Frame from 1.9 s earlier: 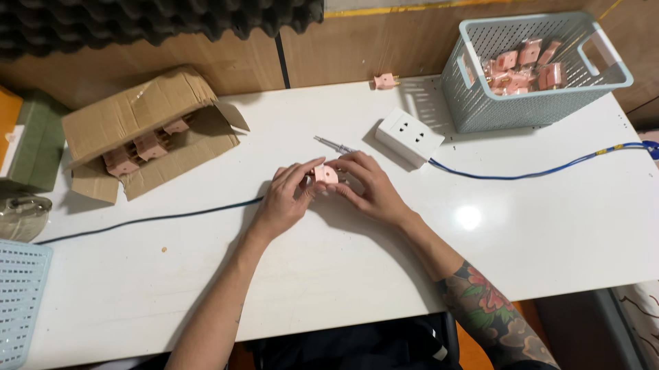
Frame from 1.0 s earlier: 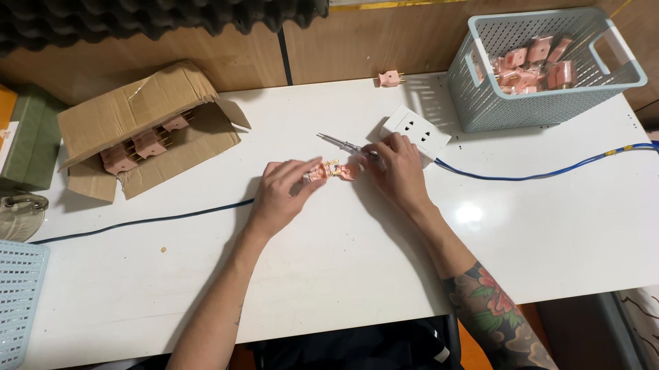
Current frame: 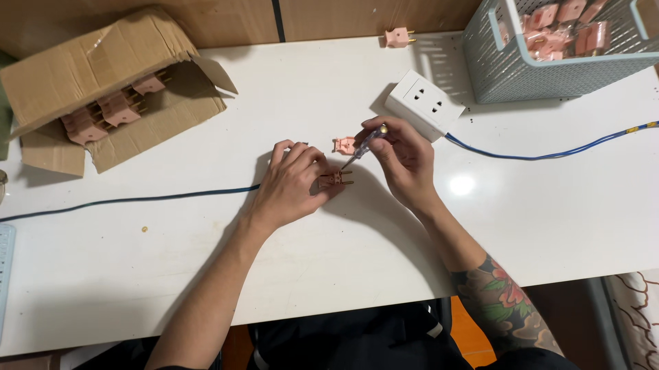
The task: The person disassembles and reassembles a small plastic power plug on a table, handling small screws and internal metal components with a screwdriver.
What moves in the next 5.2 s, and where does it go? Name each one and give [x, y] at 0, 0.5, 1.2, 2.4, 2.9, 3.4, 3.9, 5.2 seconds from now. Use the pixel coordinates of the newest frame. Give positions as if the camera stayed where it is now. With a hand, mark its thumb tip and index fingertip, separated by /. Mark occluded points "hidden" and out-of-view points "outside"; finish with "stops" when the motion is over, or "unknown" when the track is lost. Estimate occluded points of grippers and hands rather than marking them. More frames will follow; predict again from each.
clear-handled screwdriver: [364, 147] [352, 159] [348, 166] [343, 171] [343, 170] [340, 173] [343, 168] [382, 122]
left hand: [342, 185]/[325, 177] [345, 188]/[327, 178] [339, 188]/[324, 183] [345, 193]/[329, 185] [342, 191]/[331, 187] [343, 188]/[328, 192] [343, 189]/[326, 193] [318, 162]/[313, 144]
right hand: [373, 140]/[366, 123] [352, 156]/[347, 139] [338, 168]/[336, 150] [351, 164]/[334, 141] [357, 164]/[334, 149] [351, 168]/[334, 152] [348, 167]/[335, 144] [403, 118]/[415, 91]

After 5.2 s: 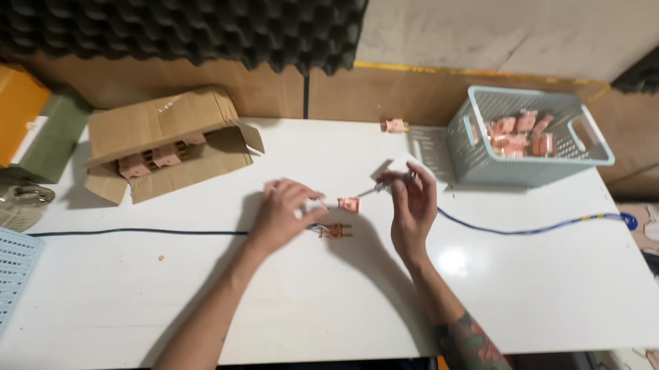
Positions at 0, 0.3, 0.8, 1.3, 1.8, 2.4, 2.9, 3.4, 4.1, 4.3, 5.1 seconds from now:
clear-handled screwdriver: [381, 185] [381, 185] [367, 199] [355, 205] [352, 214] [352, 217] [353, 214] [356, 211] [358, 206] [356, 208] [352, 210]
left hand: [325, 213]/[322, 198] [314, 206]/[308, 194] [343, 236]/[333, 214] [330, 240]/[329, 229] [333, 238]/[331, 235] [335, 240]/[328, 240] [341, 242]/[342, 233] [340, 242]/[341, 232] [339, 235]/[333, 231] [337, 234]/[331, 229] [342, 237]/[336, 225]
right hand: [398, 184]/[407, 164] [389, 183]/[398, 163] [372, 194]/[382, 173] [357, 210]/[367, 189] [360, 211]/[361, 190] [360, 212]/[355, 192] [365, 211]/[360, 194] [370, 208]/[367, 187] [369, 202]/[369, 179] [365, 205]/[365, 183] [356, 210]/[354, 189]

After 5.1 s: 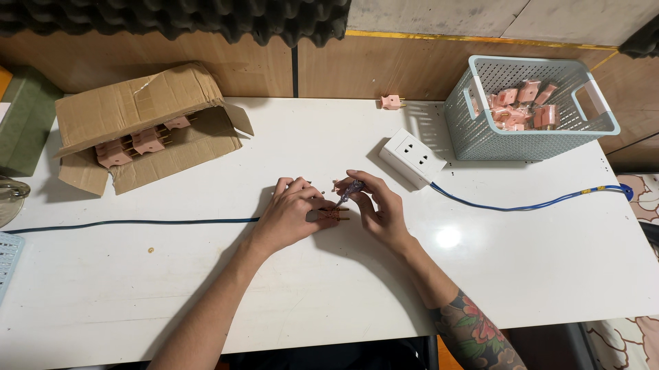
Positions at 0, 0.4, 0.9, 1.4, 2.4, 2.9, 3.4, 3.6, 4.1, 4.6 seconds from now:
right hand: [351, 193]/[349, 171] [351, 193]/[348, 170] [352, 194]/[349, 174] [351, 195]/[348, 175] [341, 202]/[341, 182] [352, 195]/[345, 172] [351, 195]/[341, 174] [355, 195]/[345, 174] [340, 200]/[338, 179] [335, 204]/[329, 187]

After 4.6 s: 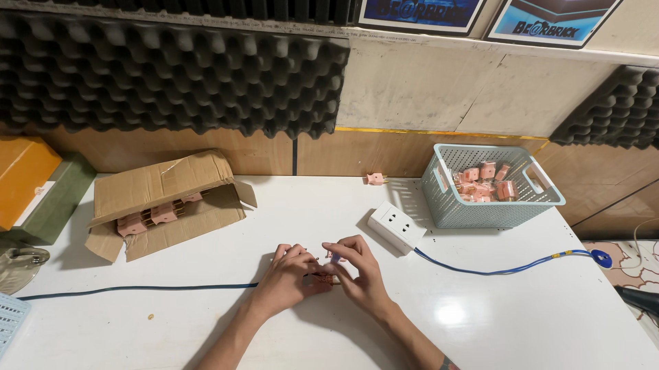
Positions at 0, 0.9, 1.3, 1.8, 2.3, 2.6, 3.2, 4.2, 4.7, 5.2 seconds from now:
right hand: [329, 262]/[324, 246] [335, 258]/[333, 232] [342, 252]/[335, 228] [340, 255]/[337, 231] [339, 255]/[336, 233] [347, 253]/[343, 232] [343, 254]/[346, 239] [338, 262]/[337, 248] [334, 265]/[331, 251] [331, 263]/[326, 247]

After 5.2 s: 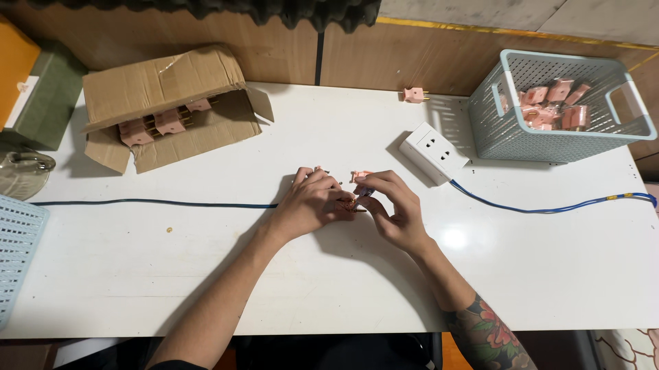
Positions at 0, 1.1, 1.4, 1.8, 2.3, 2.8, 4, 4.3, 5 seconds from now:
left hand: [352, 218]/[349, 201] [355, 222]/[350, 211] stops
right hand: [359, 197]/[355, 179] [374, 198]/[361, 179] [368, 200]/[358, 181] [374, 199]/[356, 183] [374, 196]/[359, 177] [374, 196]/[358, 178] [371, 199]/[357, 183] [365, 201]/[357, 185] [369, 197]/[363, 174]

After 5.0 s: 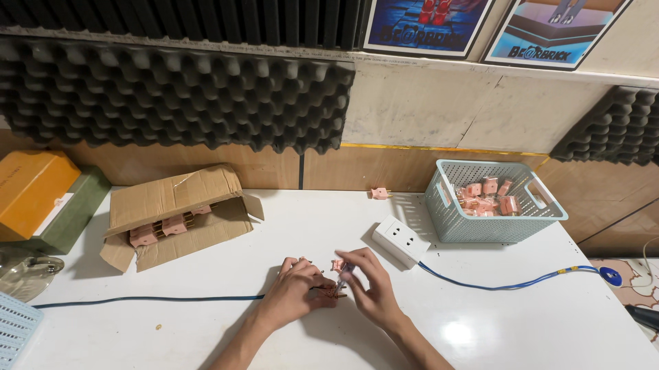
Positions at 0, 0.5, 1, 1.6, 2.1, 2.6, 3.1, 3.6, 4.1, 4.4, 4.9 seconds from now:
clear-handled screwdriver: [344, 275] [345, 269] [343, 268] [339, 264] [341, 270] [344, 271] [341, 270] [341, 267] [365, 246] [359, 245] [358, 246]
left hand: [337, 304]/[332, 295] [336, 301]/[335, 295] [336, 301]/[327, 294] [333, 295]/[329, 287] [333, 296]/[330, 290] [331, 296]/[330, 291] [334, 294]/[329, 290] [336, 297]/[334, 287] [335, 299]/[334, 288] [337, 294]/[334, 271] [330, 305]/[319, 283]
right hand: [344, 273]/[337, 253] [340, 274]/[332, 259] [343, 271]/[333, 252] [346, 270]/[332, 261] [332, 278]/[329, 264] [342, 273]/[335, 255] [336, 278]/[331, 258] [343, 267]/[337, 249] [372, 259]/[370, 249] [372, 263]/[366, 245] [322, 307]/[325, 266]

